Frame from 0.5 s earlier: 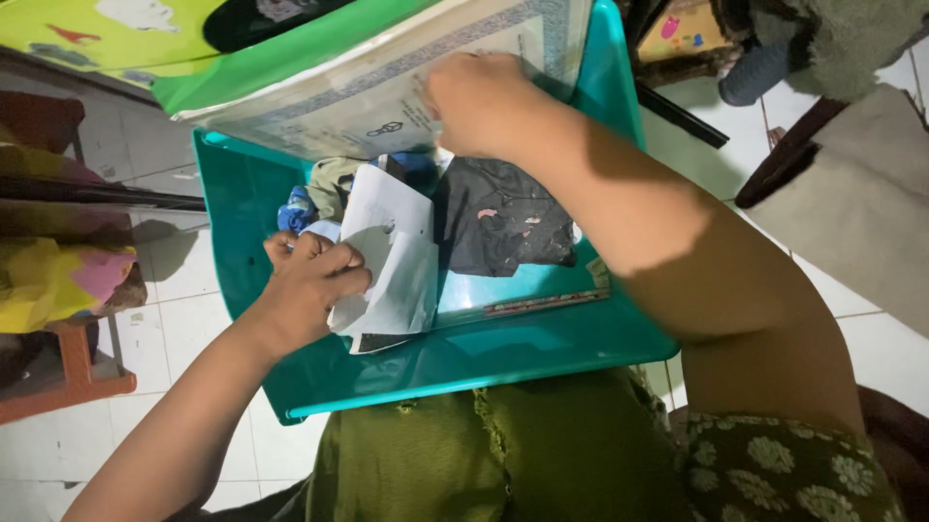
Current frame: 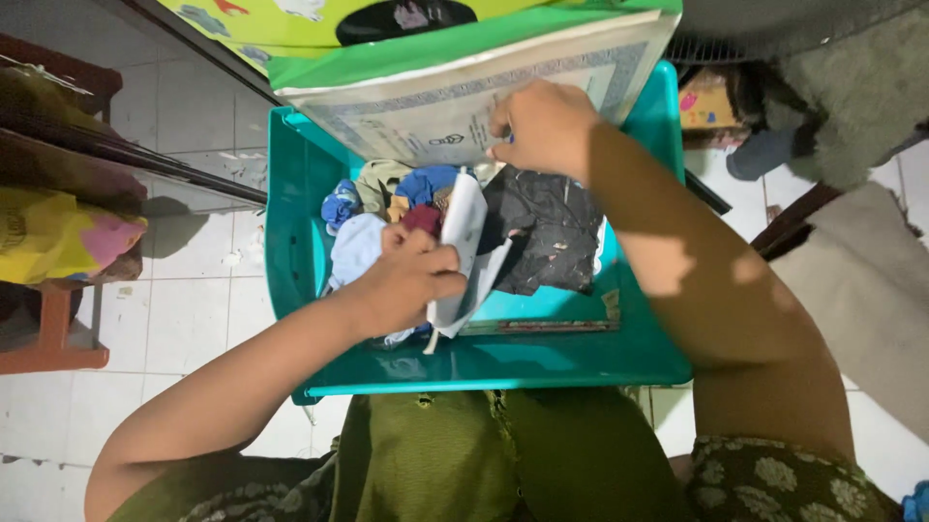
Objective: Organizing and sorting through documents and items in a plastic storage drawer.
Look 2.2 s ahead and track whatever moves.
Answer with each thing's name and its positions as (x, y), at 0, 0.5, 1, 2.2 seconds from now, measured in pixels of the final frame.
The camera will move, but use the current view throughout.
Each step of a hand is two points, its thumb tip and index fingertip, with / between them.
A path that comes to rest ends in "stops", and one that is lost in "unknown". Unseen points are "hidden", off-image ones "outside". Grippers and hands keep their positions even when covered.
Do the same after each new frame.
green folder with certificates: (464, 84) (463, 82) (463, 85) (470, 195)
folded white papers: (464, 258) (443, 261) (556, 260) hidden
teal plastic drawer: (472, 261) (472, 261) (472, 261) (435, 192)
left hand: (424, 299)/(453, 291) (415, 313)/(437, 294) (498, 301)/(564, 268) (276, 159)/(264, 175)
right hand: (494, 158)/(500, 133) (492, 161)/(499, 133) (483, 182)/(482, 161) (626, 210)/(628, 213)

